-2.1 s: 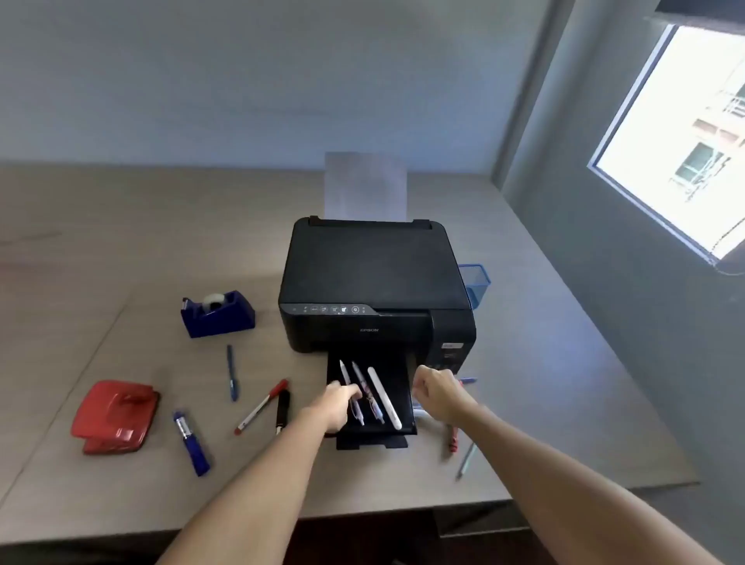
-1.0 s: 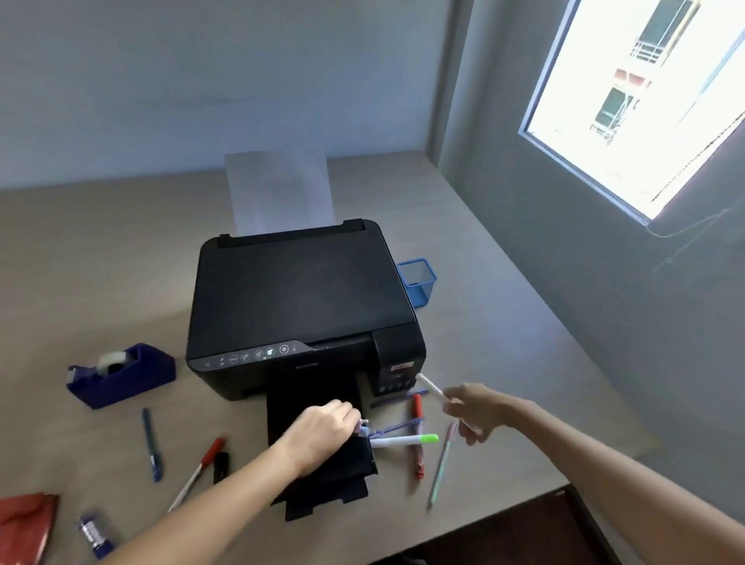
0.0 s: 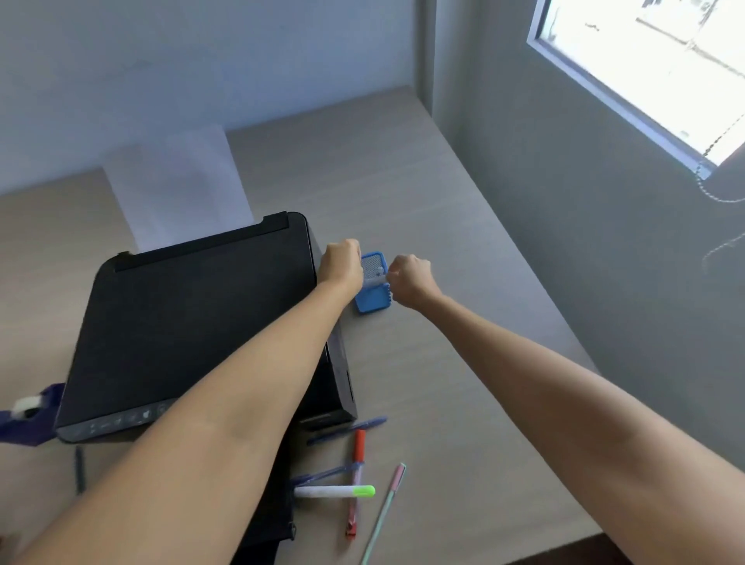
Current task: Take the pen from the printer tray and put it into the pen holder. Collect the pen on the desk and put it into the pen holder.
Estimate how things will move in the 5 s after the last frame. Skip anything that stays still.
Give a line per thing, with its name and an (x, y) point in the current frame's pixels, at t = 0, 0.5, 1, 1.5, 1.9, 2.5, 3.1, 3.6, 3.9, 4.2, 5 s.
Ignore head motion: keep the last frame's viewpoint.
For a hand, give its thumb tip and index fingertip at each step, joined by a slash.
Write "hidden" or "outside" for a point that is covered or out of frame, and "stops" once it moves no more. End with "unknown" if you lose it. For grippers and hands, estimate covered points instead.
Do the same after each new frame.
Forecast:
white highlighter with green cap: (335, 492) (335, 492) (352, 490) (345, 464) (353, 447) (334, 238) hidden hidden hidden hidden hidden
teal pen with pink cap: (383, 514) (383, 514) (407, 514) (405, 411) (441, 405) (432, 254) (390, 237) (378, 271) stops
blue ballpoint pen: (347, 431) (347, 431) (347, 431) (347, 431) (386, 415) (392, 262) (372, 265) hidden hidden hidden hidden
blue ballpoint pen: (327, 473) (327, 473) hidden hidden hidden (343, 241) (349, 259) hidden hidden hidden hidden
pink pen with red cap: (355, 482) (355, 482) (355, 482) (355, 482) (355, 482) (355, 482) (355, 482) (355, 482) (355, 482) (354, 481) (360, 331)
black marker: (128, 553) (128, 553) (128, 553) (128, 553) (128, 553) (128, 553) (128, 553) (128, 553) (128, 553) (117, 527) (66, 412)
left hand: (345, 265)/(354, 265) (366, 343)/(369, 339) (325, 486)/(337, 474) (325, 476)/(335, 454) (349, 467)/(353, 454) (348, 240)/(353, 237) (357, 261)/(347, 244) (376, 468)/(358, 469) (307, 483)/(304, 490) (161, 516)/(157, 522) (95, 399)/(31, 347)
right hand: (397, 276)/(395, 281) (408, 362)/(413, 373) (398, 470)/(408, 491) (401, 435)/(393, 415) (392, 403)/(401, 401) (413, 251)/(417, 255) (390, 218)/(383, 230) (383, 276)/(389, 268) (371, 424)/(386, 448) (352, 463)/(357, 469) (371, 303)/(365, 320)

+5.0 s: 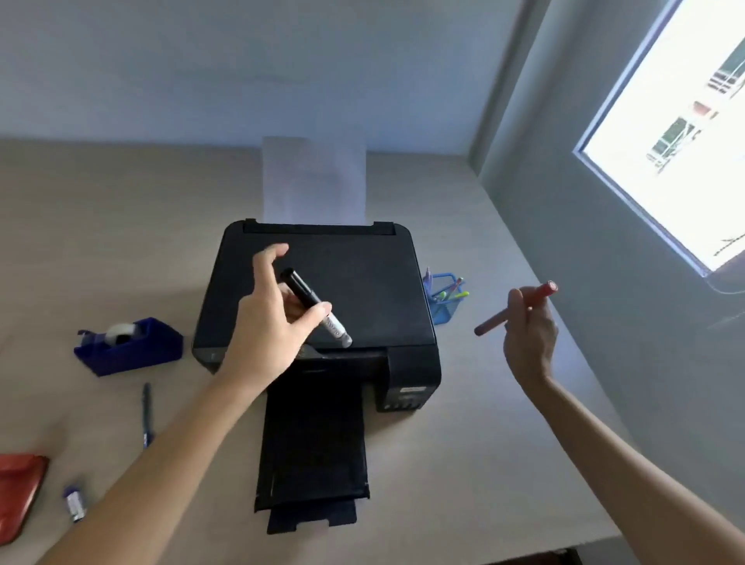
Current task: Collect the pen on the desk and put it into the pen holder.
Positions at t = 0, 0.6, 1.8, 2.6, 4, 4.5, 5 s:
pink pen with red cap: (514, 309) (479, 273) (464, 286) stops
black marker: (317, 308) hidden (454, 280) stops
white marker with red cap: (192, 458) (192, 458) (192, 458) (195, 435) (474, 271) (459, 281) (461, 280)
thick blue marker: (76, 506) (76, 506) (76, 506) (148, 416) (446, 261) (441, 266) (438, 270)
slim pen with blue cap: (147, 415) (147, 415) (147, 415) (165, 400) (452, 260) hidden hidden
left hand: (329, 306)/(295, 255) (437, 265)/(442, 262) (106, 442)/(102, 449) (155, 411)/(151, 406) (449, 272)/(452, 269) (442, 261)/(447, 259) (429, 255)/(432, 283)
right hand: (519, 292)/(513, 303) (482, 270)/(486, 258) (179, 311)/(169, 313) (219, 426)/(217, 425) (475, 273)/(475, 275) (466, 272)/(455, 265) (471, 270)/(457, 300)

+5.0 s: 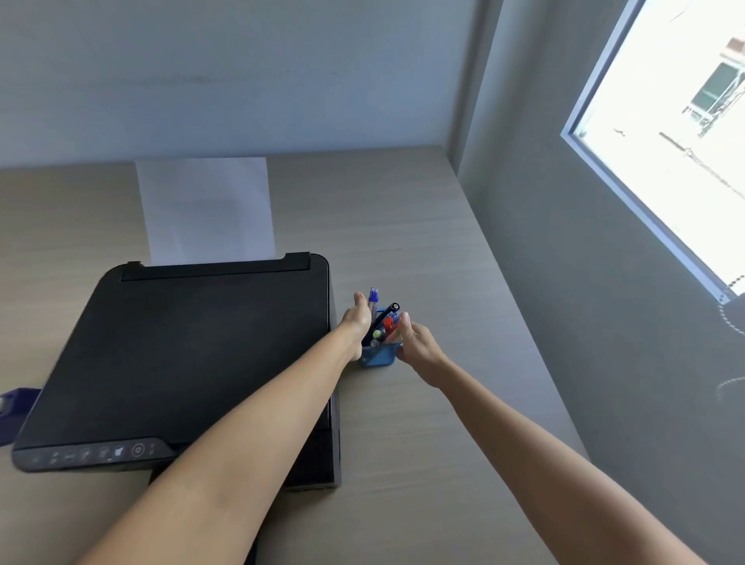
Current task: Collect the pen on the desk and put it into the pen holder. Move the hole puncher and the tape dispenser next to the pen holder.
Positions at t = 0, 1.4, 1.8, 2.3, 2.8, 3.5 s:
red hole puncher: hidden outside outside outside (295, 364) (384, 402)
blue tape dispenser: (16, 414) (19, 415) (11, 422) outside (394, 258) (434, 350)
left hand: (355, 290)/(372, 317) outside outside outside (282, 336)/(296, 336) (373, 391)/(377, 389)
right hand: (400, 310)/(386, 346) outside/(21, 392) outside outside (400, 281)/(435, 265) (433, 365)/(458, 363)

